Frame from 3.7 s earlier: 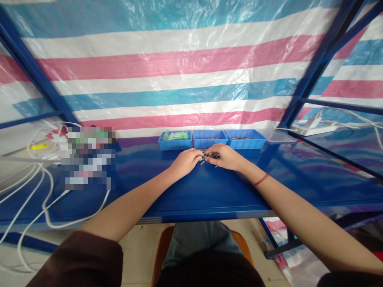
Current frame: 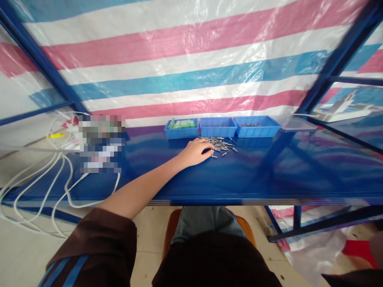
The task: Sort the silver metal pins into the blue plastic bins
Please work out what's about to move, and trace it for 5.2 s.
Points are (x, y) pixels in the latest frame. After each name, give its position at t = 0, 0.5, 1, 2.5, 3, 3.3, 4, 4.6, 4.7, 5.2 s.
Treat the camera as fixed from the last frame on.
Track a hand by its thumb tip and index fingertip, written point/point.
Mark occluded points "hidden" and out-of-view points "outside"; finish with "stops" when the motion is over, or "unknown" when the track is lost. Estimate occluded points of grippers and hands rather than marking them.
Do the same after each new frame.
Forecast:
left hand: (212, 151)/(214, 150) (210, 148)/(212, 147) (203, 150)/(206, 147) (212, 144)/(210, 141) (208, 144)/(208, 146) (209, 137)/(208, 133) (208, 134)/(208, 132) (207, 145)/(207, 142) stops

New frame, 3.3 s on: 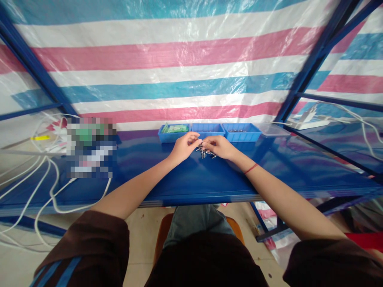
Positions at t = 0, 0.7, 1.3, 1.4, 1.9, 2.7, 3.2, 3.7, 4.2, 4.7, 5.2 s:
left hand: (200, 141)/(200, 138) (199, 139)/(199, 137) (198, 149)/(198, 146) (197, 149)/(197, 149) (197, 149)/(198, 149) (200, 143)/(203, 144) (201, 142)/(200, 138) (196, 149)/(198, 150) (193, 142)/(195, 143) (197, 141)/(200, 144) (199, 140)/(199, 139)
right hand: (201, 145)/(202, 149) (203, 138)/(202, 138) (238, 121)/(243, 116) (238, 122)/(246, 114) (213, 139)/(211, 141) (202, 139)/(203, 141) (205, 137)/(206, 142) (231, 119)/(228, 128) (207, 144)/(204, 142) (203, 139)/(202, 139) (205, 138)/(202, 138)

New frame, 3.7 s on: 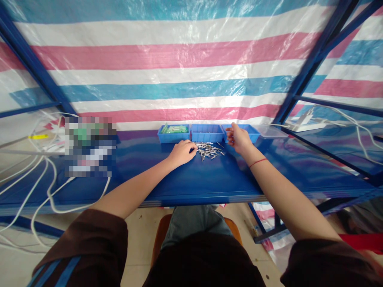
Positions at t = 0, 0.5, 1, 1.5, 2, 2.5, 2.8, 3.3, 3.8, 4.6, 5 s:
silver metal pin: hidden (198, 142) (200, 141) (201, 139) (215, 129) hidden hidden hidden hidden hidden hidden
silver metal pin: hidden hidden hidden hidden hidden hidden hidden (200, 142) (201, 139) (201, 139) (238, 121)
left hand: (195, 150)/(197, 151) (192, 142)/(195, 144) (197, 141)/(199, 145) (198, 141)/(198, 139) (202, 146)/(203, 143) (202, 156)/(206, 154) (201, 154)/(201, 155) (197, 144)/(198, 146) (200, 140)/(199, 137) (199, 142)/(200, 141) (202, 153)/(202, 153)
right hand: (230, 121)/(227, 129) (206, 145)/(204, 143) (202, 139)/(201, 139) (204, 139)/(202, 139) (213, 131)/(214, 134) (218, 127)/(215, 133) (206, 138)/(208, 145) (203, 145)/(201, 144) (201, 142)/(203, 144) (202, 137)/(204, 138) (235, 127)/(235, 121)

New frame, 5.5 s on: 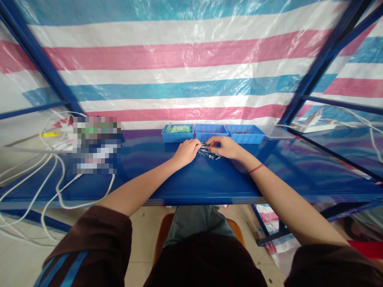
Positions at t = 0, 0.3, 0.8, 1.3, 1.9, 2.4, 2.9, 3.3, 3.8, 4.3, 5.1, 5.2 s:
silver metal pin: hidden (203, 143) (204, 139) (206, 141) (221, 125) hidden hidden hidden hidden hidden hidden hidden
left hand: (200, 145)/(200, 148) (200, 142)/(201, 144) (201, 138)/(201, 139) (207, 145)/(208, 144) (204, 144)/(205, 140) (208, 155)/(208, 155) (202, 143)/(203, 145) (206, 145)/(206, 145) (203, 142)/(202, 140) (210, 157)/(209, 152) (204, 142)/(205, 145) (204, 142)/(205, 145)
right hand: (210, 147)/(207, 145) (205, 145)/(205, 146) (205, 141)/(207, 141) (207, 139)/(207, 140) (221, 126)/(223, 132) (222, 126)/(221, 133) (208, 146)/(206, 145) (205, 141)/(205, 143) (207, 141)/(207, 143) unknown

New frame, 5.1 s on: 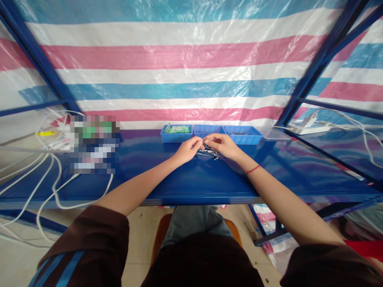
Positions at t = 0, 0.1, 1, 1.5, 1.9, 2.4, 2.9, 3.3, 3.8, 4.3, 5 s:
silver metal pin: hidden hidden hidden hidden hidden (204, 142) (204, 142) (219, 129) hidden hidden hidden
left hand: (202, 142)/(204, 145) (202, 142)/(204, 146) (205, 143)/(201, 142) (204, 156)/(203, 155) (202, 143)/(202, 146) (203, 142)/(204, 146) (203, 144)/(202, 144) (197, 143)/(200, 138) (197, 151)/(197, 153) (202, 145)/(203, 148) (201, 144)/(200, 143)
right hand: (204, 142)/(203, 143) (204, 141)/(203, 142) (203, 142)/(204, 144) (232, 122)/(231, 130) (206, 143)/(205, 141) (204, 143)/(204, 143) (207, 143)/(205, 143) (219, 132)/(220, 135) (219, 132)/(218, 136) (203, 145)/(202, 145) (206, 145)/(205, 145)

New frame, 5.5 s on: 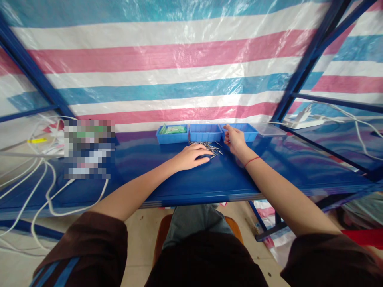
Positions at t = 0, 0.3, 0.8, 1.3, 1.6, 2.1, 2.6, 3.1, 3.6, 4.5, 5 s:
silver metal pin: hidden hidden (199, 139) (200, 141) (200, 137) (212, 127) hidden hidden hidden hidden hidden
left hand: (208, 159)/(213, 155) (210, 160)/(213, 161) (198, 141)/(199, 142) (201, 143)/(202, 143) (199, 141)/(199, 140) (198, 144)/(199, 140) (199, 151)/(200, 153) (198, 151)/(197, 152) (198, 141)/(199, 142) (201, 144)/(202, 146) (199, 141)/(197, 141)
right hand: (223, 124)/(226, 130) (214, 129)/(214, 132) (201, 141)/(199, 140) (199, 139)/(201, 140) (201, 136)/(201, 137) (211, 130)/(213, 134) (213, 126)/(212, 133) (202, 140)/(205, 147) (199, 147)/(200, 146) (199, 140)/(201, 139) (201, 140)/(200, 141)

